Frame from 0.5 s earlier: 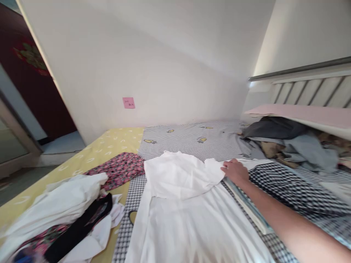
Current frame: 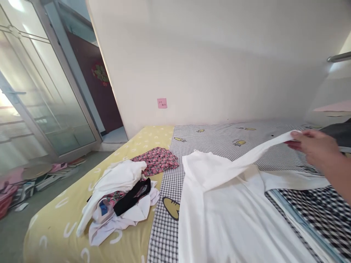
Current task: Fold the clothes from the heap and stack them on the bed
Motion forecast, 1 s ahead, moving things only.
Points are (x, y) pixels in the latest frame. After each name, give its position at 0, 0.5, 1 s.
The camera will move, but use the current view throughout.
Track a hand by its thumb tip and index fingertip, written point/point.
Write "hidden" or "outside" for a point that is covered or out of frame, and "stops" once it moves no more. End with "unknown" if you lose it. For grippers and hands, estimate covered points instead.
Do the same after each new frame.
white long-sleeved shirt: (233, 208) (244, 235) (238, 233)
right hand: (289, 133)/(296, 134) (278, 223)/(274, 217) outside

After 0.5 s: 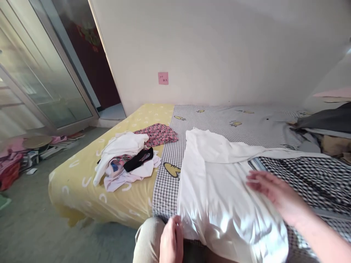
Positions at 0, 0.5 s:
left hand: (180, 226)/(182, 223) (188, 221)/(181, 221)
right hand: (252, 177)/(250, 174) (209, 241)/(210, 227)

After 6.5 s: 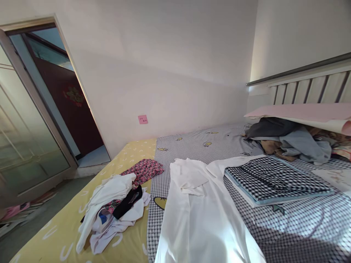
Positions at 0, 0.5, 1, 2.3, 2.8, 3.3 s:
white long-sleeved shirt: hidden hidden (199, 206) (199, 206) (199, 206) (211, 226)

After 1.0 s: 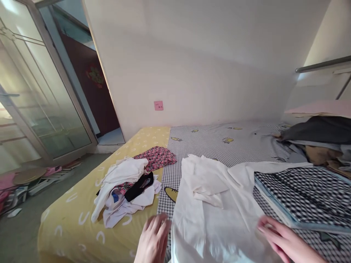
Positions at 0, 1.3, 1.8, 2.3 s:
white long-sleeved shirt: (215, 205) (215, 205) (215, 205) (227, 231)
left hand: (163, 219)/(171, 214) (159, 202)/(160, 195) (166, 233)/(163, 225) outside
right hand: (245, 218)/(250, 224) (194, 168)/(193, 164) outside outside

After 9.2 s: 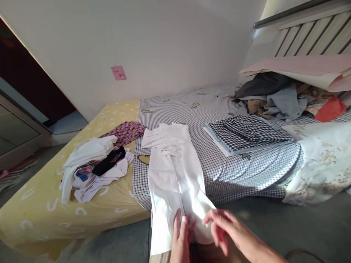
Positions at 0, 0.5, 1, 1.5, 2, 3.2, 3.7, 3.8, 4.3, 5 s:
white long-sleeved shirt: (175, 179) (176, 178) (176, 178) (177, 179) (179, 180) (179, 167) (172, 160) (172, 161) (171, 159) (172, 162)
right hand: (212, 211)/(206, 218) (212, 212)/(206, 221) (196, 200)/(197, 198) (199, 198)/(202, 188) (205, 198)/(202, 193) (194, 141)/(188, 138) (190, 136)/(189, 133) (190, 135)/(190, 132) (186, 137)/(183, 132) (175, 147)/(171, 141)

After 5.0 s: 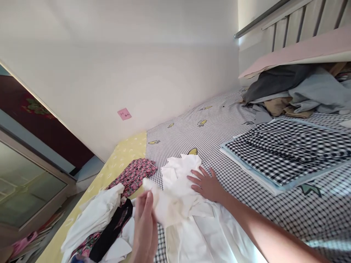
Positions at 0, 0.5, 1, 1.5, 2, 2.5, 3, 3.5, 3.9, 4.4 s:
white long-sleeved shirt: (195, 218) (198, 217) (200, 213) (201, 212) (202, 214) (205, 224) outside outside outside (212, 258)
left hand: (151, 193)/(150, 197) (178, 192)/(175, 182) (193, 206)/(189, 192) (175, 201)/(170, 190) (187, 198)/(182, 190) (187, 200)/(182, 189) outside outside outside outside
right hand: (193, 185)/(187, 178) (196, 190)/(188, 181) (210, 170)/(204, 161) (209, 167)/(211, 171) (202, 171)/(196, 159) (192, 198)/(188, 186) outside outside outside outside

